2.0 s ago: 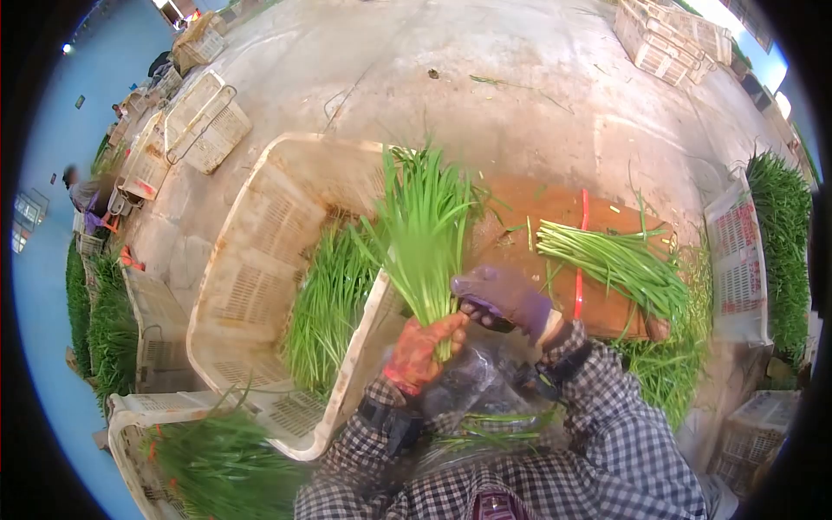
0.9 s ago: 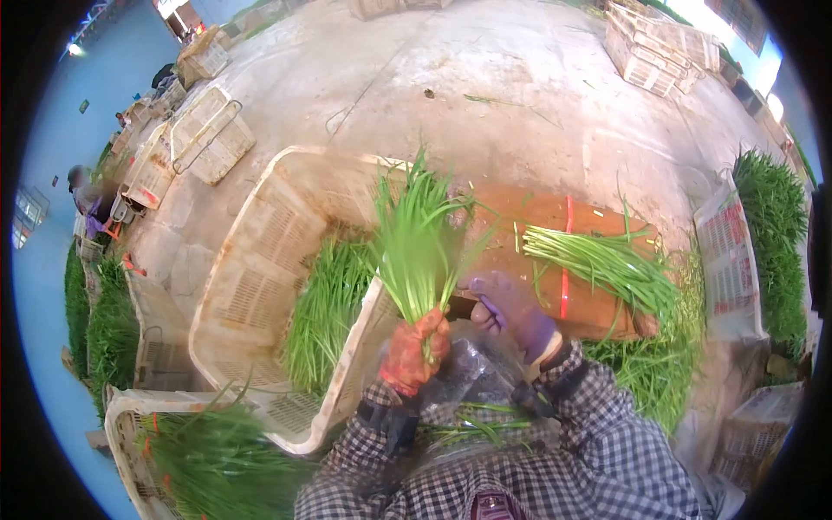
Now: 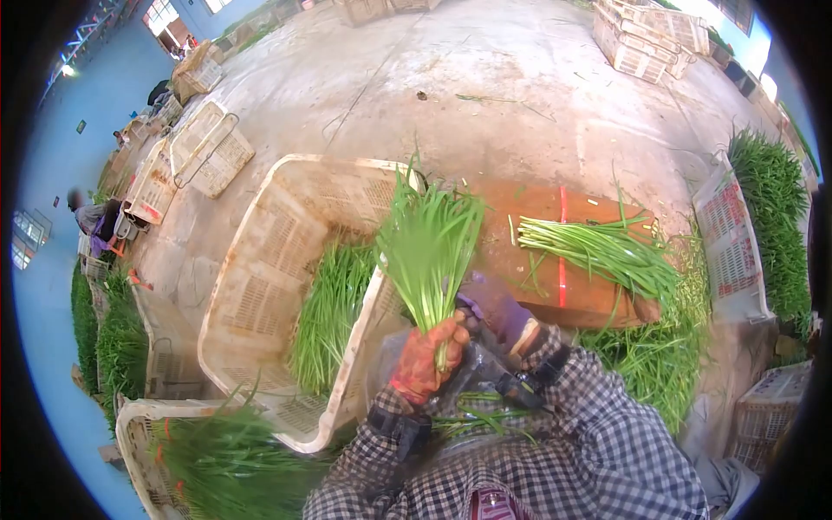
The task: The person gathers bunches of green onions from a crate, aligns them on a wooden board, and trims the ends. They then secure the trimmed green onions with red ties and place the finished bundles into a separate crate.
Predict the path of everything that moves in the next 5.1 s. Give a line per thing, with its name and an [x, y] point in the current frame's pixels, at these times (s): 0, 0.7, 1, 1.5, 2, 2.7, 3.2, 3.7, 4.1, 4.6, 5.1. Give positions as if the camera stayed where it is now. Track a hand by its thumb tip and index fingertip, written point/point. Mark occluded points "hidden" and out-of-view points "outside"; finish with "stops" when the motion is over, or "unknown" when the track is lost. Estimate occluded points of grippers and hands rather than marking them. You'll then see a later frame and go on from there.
bunch of green onions: [428, 264] [420, 265] [407, 265] [432, 277] [448, 291] [421, 282] [408, 256] [478, 111] [598, 188] [603, 195] [605, 198]
left hand: [452, 327]/[462, 316] [454, 323]/[456, 319] [436, 306]/[444, 316] [470, 344]/[472, 341] [485, 380]/[488, 358] [429, 378]/[424, 376] [431, 285]/[431, 295] [518, 204]/[518, 202] [572, 230]/[569, 220] [575, 235]/[570, 224] [576, 243]/[576, 233]
right hand: [456, 288]/[455, 299] [461, 289]/[462, 302] [469, 321]/[471, 331] [499, 311]/[503, 327] [494, 323]/[488, 323] [704, 290]/[701, 280] [657, 308]/[648, 300] [608, 265]/[612, 247] [604, 275]/[606, 267] [611, 264]/[611, 253] [610, 248]/[613, 243]

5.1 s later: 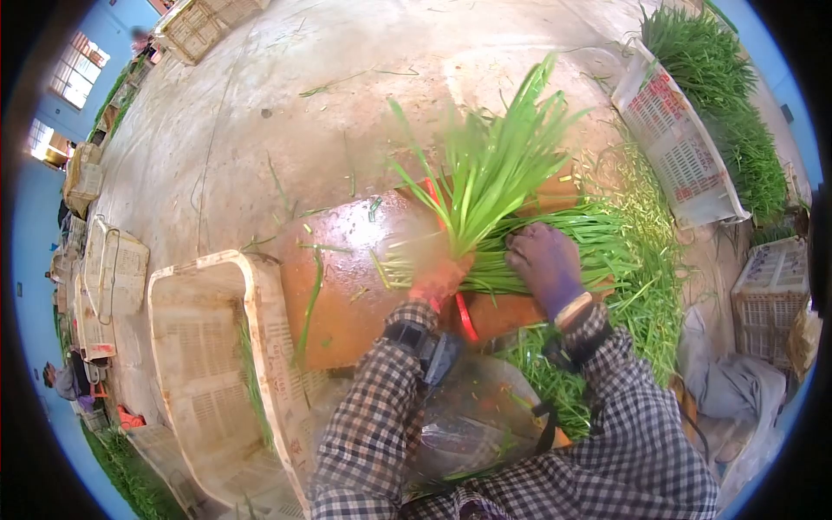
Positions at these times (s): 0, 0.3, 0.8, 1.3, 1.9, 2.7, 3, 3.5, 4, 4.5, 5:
bunch of green onions: [490, 175] [490, 178] [332, 209] [205, 220] [461, 179] [143, 246] [231, 198] [318, 259] [186, 366] [474, 259] [518, 253]
left hand: [468, 254]/[464, 238] [467, 255]/[459, 236] [371, 245]/[381, 237] [278, 256]/[275, 249] [439, 249]/[431, 239] [199, 249]/[200, 249] [220, 278]/[215, 272] [271, 384]/[274, 371] [201, 464]/[199, 395] [386, 323]/[368, 265] [452, 294]/[438, 231]
right hand: [514, 255]/[517, 244] [498, 245]/[509, 239] [515, 220]/[516, 198] [499, 225]/[505, 193] [481, 243]/[480, 218] [484, 242]/[483, 214] [483, 242]/[486, 207] [279, 380]/[215, 347] [210, 283]/[151, 284] [499, 247]/[493, 234] [470, 253]/[469, 243]

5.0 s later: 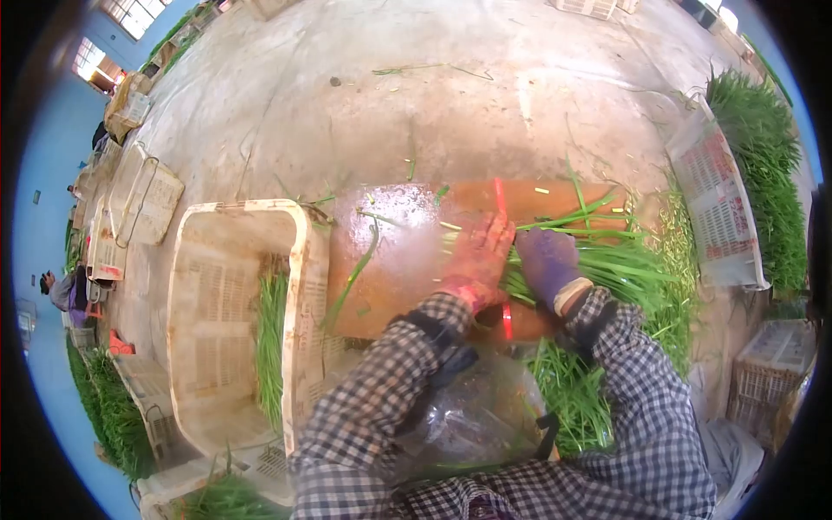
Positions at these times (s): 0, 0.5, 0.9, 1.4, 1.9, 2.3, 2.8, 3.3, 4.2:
left hand: [505, 289]/[506, 226] [520, 273]/[520, 236] [313, 338]/[285, 279] [312, 403]/[304, 399] [302, 397]/[304, 394] [269, 411]/[258, 403] [291, 412]/[264, 401] [277, 418]/[287, 411] [273, 386]/[284, 378]
right hand: [528, 255]/[527, 246] [525, 263]/[524, 217] [510, 288]/[508, 237] [511, 324]/[512, 285] [510, 327]/[513, 301] [499, 340]/[497, 319] [490, 342]/[491, 323] [480, 338]/[481, 325] [278, 392]/[277, 389]

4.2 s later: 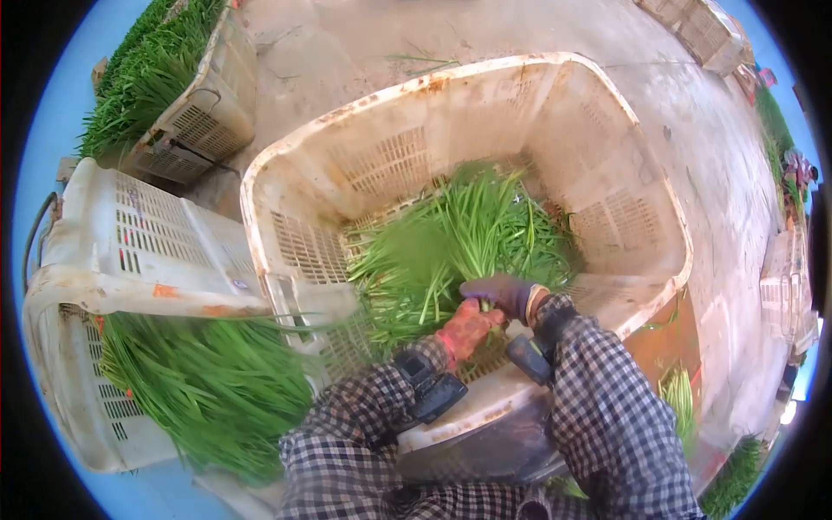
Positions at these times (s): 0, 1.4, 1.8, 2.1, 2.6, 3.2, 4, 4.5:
bunch of green onions: [478, 240] [626, 310] [687, 308] [740, 332] [759, 422] [714, 468] [700, 482] [713, 496]
left hand: [504, 311]/[504, 306] [493, 323]/[475, 264] [694, 373]/[704, 348] [732, 346]/[735, 332] [731, 451]/[735, 441] [749, 440]/[737, 451] [740, 457]/[730, 467] [727, 486]/[726, 487]
right hand: [474, 307]/[462, 294] [690, 332]/[687, 325] [725, 388]/[729, 361] [699, 446]/[738, 393] [734, 458]/[733, 449] outside/[632, 519] outside/[643, 505] outside

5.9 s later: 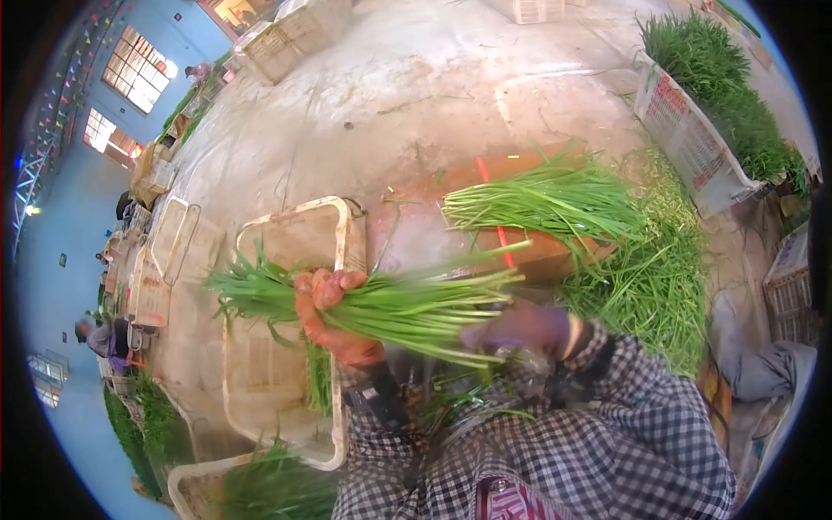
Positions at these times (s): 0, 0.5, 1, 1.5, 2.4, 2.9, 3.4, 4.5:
bunch of green onions: [370, 305] [363, 311] [352, 316] [362, 318] [369, 318] [394, 307] [337, 315] [456, 349]
left hand: [296, 285]/[313, 294] [312, 296]/[295, 290] [302, 302]/[290, 293] [307, 297]/[302, 292] [319, 299]/[305, 288] [342, 287]/[345, 289] [282, 308]/[286, 302] [438, 347]/[443, 317]
right hand: [490, 352]/[465, 321] [541, 345]/[524, 313] [551, 335]/[536, 313] [507, 316]/[494, 304] [510, 331]/[495, 320] [497, 345]/[491, 334] [627, 320]/[636, 310] [489, 263]/[460, 240]

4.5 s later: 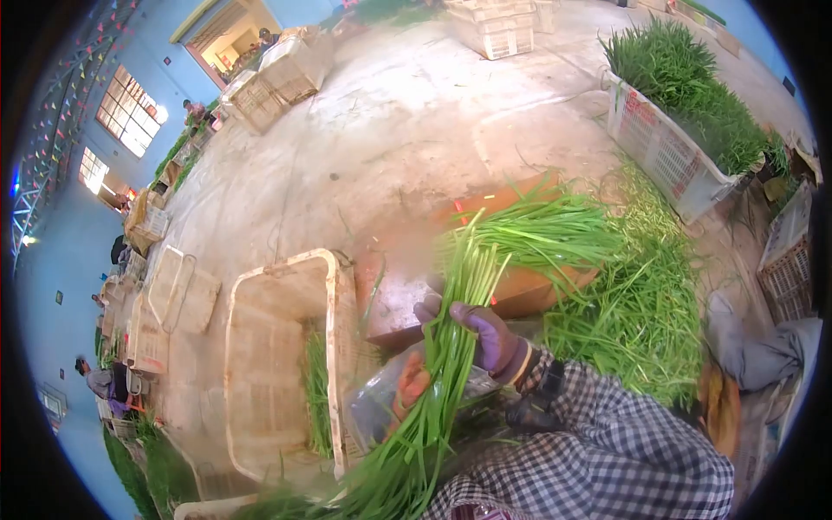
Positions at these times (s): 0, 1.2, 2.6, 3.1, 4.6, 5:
bunch of green onions: [438, 383] [458, 372] [475, 379] [446, 373] stops
left hand: [422, 383]/[426, 356] [472, 420]/[473, 410] [482, 418]/[485, 401] [460, 415]/[464, 401] [452, 420]/[450, 390] [451, 405]/[464, 384]
right hand: [460, 304]/[434, 285] [533, 286]/[524, 261] [484, 310]/[478, 298] [551, 315]/[545, 302] [485, 340]/[453, 340] [430, 347]/[399, 345]

